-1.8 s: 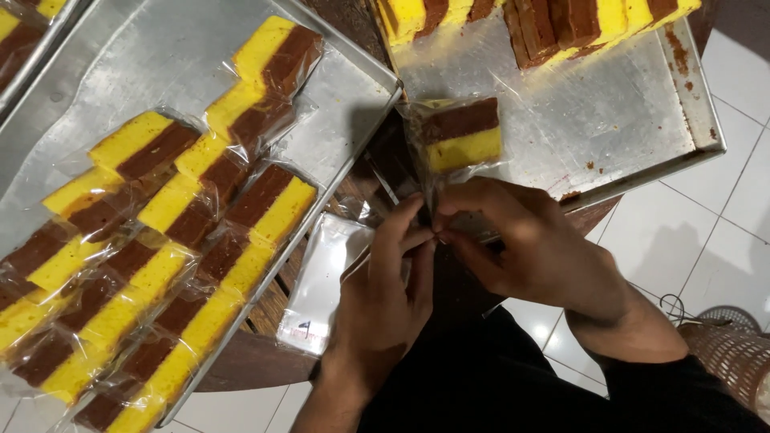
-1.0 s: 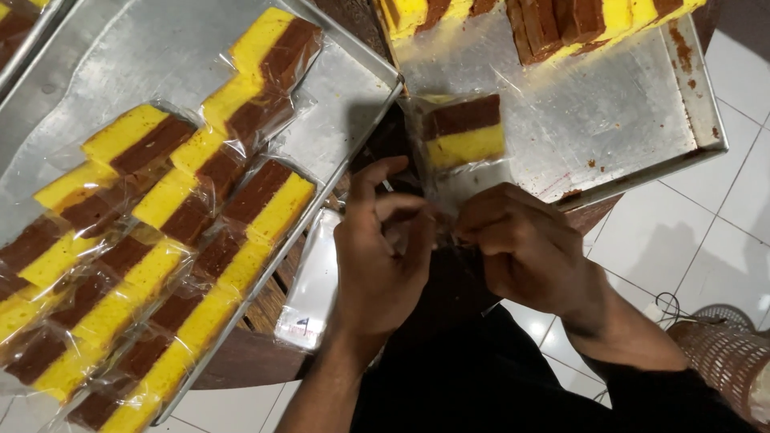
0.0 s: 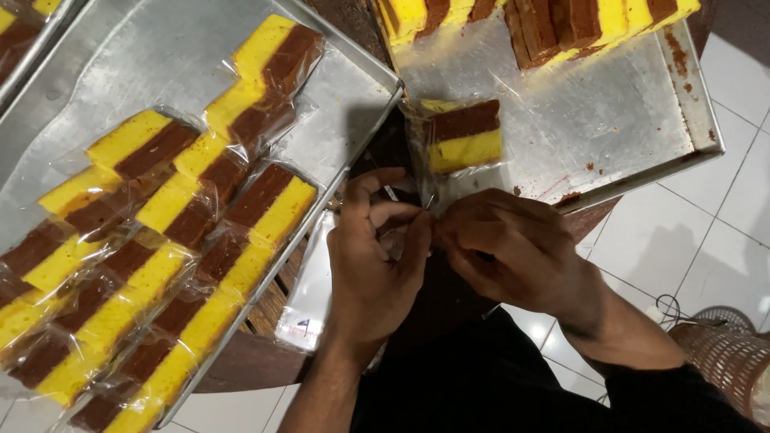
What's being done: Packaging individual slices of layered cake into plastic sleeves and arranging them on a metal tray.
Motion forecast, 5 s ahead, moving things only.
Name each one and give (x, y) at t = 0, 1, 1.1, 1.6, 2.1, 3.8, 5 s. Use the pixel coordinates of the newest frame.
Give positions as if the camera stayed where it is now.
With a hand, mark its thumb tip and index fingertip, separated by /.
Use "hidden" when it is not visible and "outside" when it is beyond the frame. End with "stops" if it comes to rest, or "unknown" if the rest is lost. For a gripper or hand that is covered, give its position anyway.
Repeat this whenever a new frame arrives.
wrapped yellow and brown cake slice: (464, 136) (464, 136) (464, 136) (464, 136) (464, 136) (412, 190) (398, 261)
left hand: (428, 217)/(402, 178) (414, 226)/(397, 177) (412, 229)/(398, 180) (389, 200)/(431, 183) (419, 200)/(423, 208) (378, 188)/(366, 188) (291, 252)/(296, 247)
right hand: (440, 241)/(456, 237) (680, 301)/(666, 275) (680, 301)/(666, 275) (590, 214)/(598, 184) (503, 204)/(505, 187) outside (442, 258)/(438, 254)

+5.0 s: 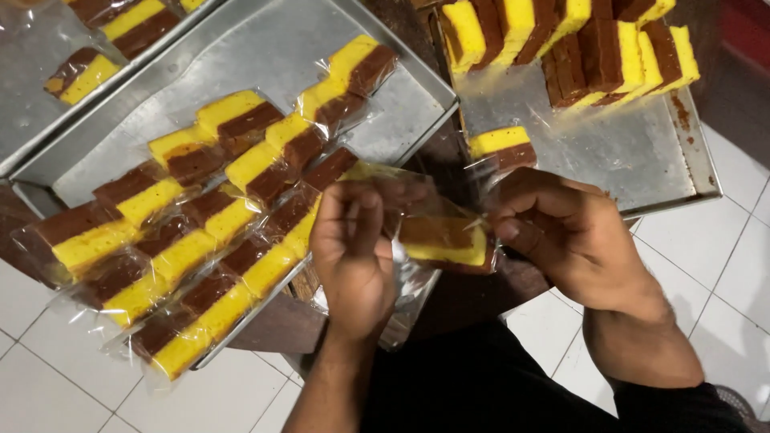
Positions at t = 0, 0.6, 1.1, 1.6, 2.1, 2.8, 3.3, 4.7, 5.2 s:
wrapped yellow and brown cake slice: (443, 241) (407, 245) (392, 254) (398, 271) (396, 275) (400, 278) (393, 259) (405, 277) (397, 293)
left hand: (376, 198)/(377, 197) (360, 221)/(358, 224) (368, 323)/(375, 317) (346, 313)/(361, 316) (350, 309)/(347, 314) (350, 305)/(354, 293) (393, 339)/(395, 309) (383, 317)/(343, 271) (368, 343)/(366, 262)
right hand: (497, 222)/(492, 221) (441, 216)/(439, 205) (443, 288)/(435, 279) (448, 280)/(444, 282) (434, 269)/(438, 279) (432, 262)/(439, 257) (417, 319)/(402, 295) (394, 301)/(387, 247) (433, 333)/(444, 333)

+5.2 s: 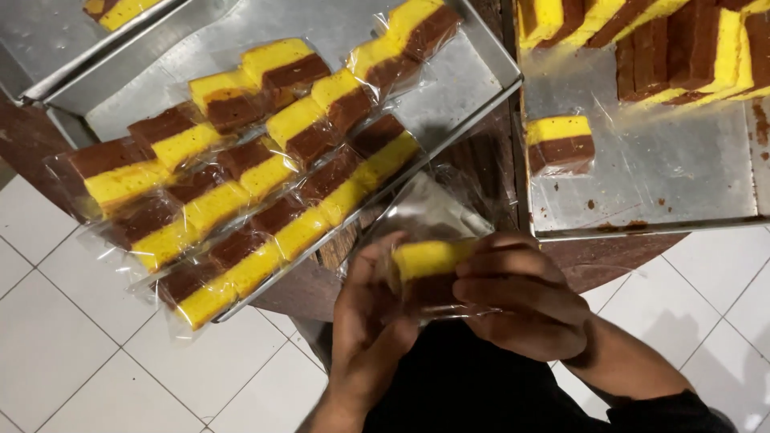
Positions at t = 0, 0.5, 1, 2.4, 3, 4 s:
wrapped yellow and brown cake slice: (433, 274) (456, 262) (437, 290) (444, 223) (442, 116) (422, 111)
left hand: (413, 322)/(408, 237) (416, 314)/(401, 236) (432, 295)/(424, 251) (415, 238)/(390, 194) (381, 203)/(342, 159) (426, 187)/(416, 131)
right hand: (473, 321)/(487, 323) (458, 281)/(481, 226) (451, 256)/(433, 250) (479, 200)/(469, 150) (474, 77)/(465, 61) (441, 112)/(463, 119)

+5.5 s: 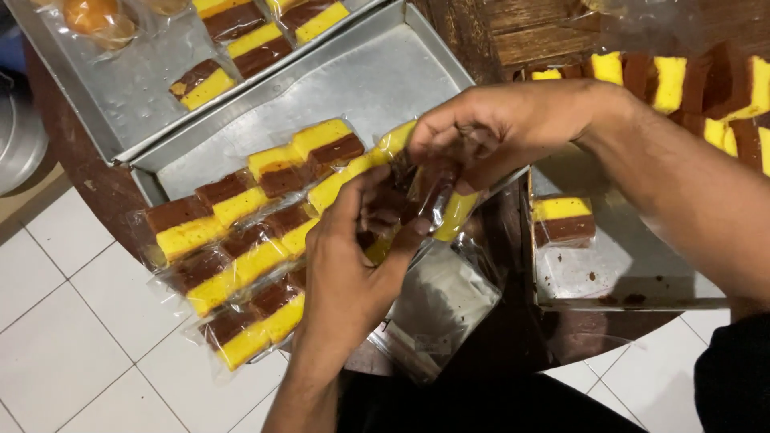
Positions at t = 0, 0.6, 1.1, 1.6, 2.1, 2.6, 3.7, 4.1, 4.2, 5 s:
wrapped yellow and brown cake slice: (563, 220) (563, 220) (563, 220) (563, 220) (563, 220) (568, 215) (558, 201) (539, 210) (543, 212) (508, 188)
wrapped yellow and brown cake slice: (442, 200) (433, 187) (443, 186) (451, 176) (504, 297) (458, 292) (360, 251) (360, 273) (366, 274) (404, 321)
left hand: (423, 227)/(386, 168) (440, 233)/(405, 188) (417, 188)/(397, 156) (433, 200)/(404, 149) (511, 300)/(498, 270) (469, 299)/(456, 259) (358, 257)/(333, 222) (343, 279)/(338, 228) (347, 280)/(343, 229) (395, 322)/(409, 273)
right hand: (468, 189)/(417, 174) (431, 176)/(407, 147) (463, 176)/(440, 164) (475, 170)/(451, 142) (527, 322)/(515, 267) (579, 260)/(588, 198) (579, 203)/(569, 160) (531, 255)/(536, 246) (542, 258)/(546, 257) (501, 199)/(524, 178)

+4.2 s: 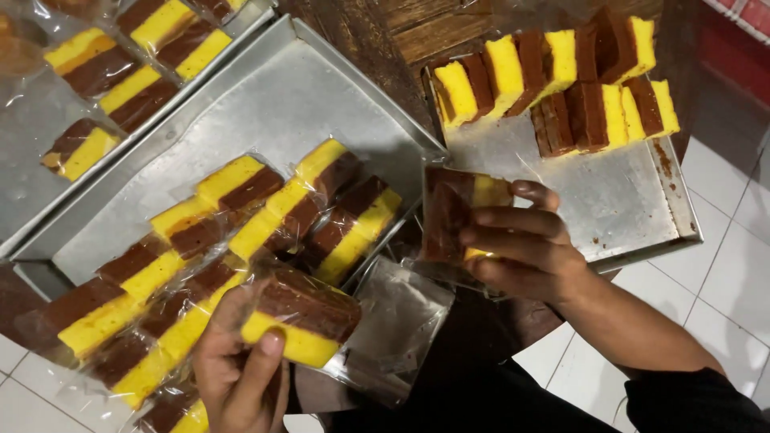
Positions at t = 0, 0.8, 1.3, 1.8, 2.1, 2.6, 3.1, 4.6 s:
wrapped yellow and brown cake slice: (464, 213) (430, 193) (398, 181) (399, 173) stops
wrapped yellow and brown cake slice: (302, 318) (343, 364) (312, 351) (312, 338) (311, 334) (354, 316) (461, 314) (482, 276)
left hand: (274, 337)/(264, 279) (328, 375)/(338, 314) (287, 367)/(293, 310) (288, 352)/(294, 296) (285, 346)/(288, 292) (355, 331)/(340, 290) (459, 294)/(454, 261) (478, 237)/(481, 242)
right hand: (473, 259)/(474, 260) (426, 205)/(440, 182) (413, 222)/(388, 183) (415, 197)/(379, 159) (414, 197)/(378, 157) (416, 256)/(380, 205) (492, 271)/(485, 267) (518, 245)/(513, 249)

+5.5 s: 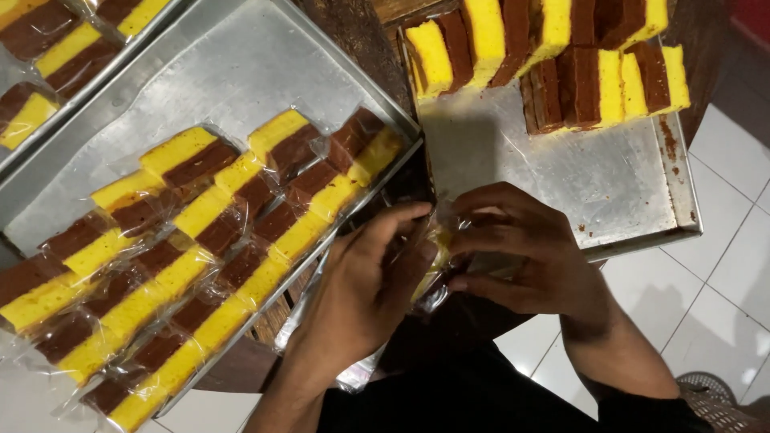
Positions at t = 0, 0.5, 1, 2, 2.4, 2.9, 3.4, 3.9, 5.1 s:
wrapped yellow and brown cake slice: (436, 262) (427, 249) (437, 260) (384, 216) (316, 254) (39, 356) (51, 326) (98, 288) (77, 314)
pair of wrapped yellow and brown cake slices: (266, 164) (266, 164) (266, 164) (266, 164) (266, 164) (266, 164) (251, 175) (253, 171) (268, 88)
left hand: (428, 251)/(427, 209) (446, 297)/(409, 217) (421, 297)/(407, 231) (362, 312)/(310, 225) (311, 321)/(288, 244) (23, 391)/outside (21, 360)/outside (71, 324)/(32, 278) (46, 356)/(3, 307)
right hand: (449, 291)/(447, 244) (458, 273)/(476, 229) (445, 284)/(447, 226) (401, 239)/(412, 215) (335, 269)/(347, 263) (232, 218)/(216, 181) (236, 215)/(205, 168) (240, 216)/(223, 176) (281, 122)/(223, 90)

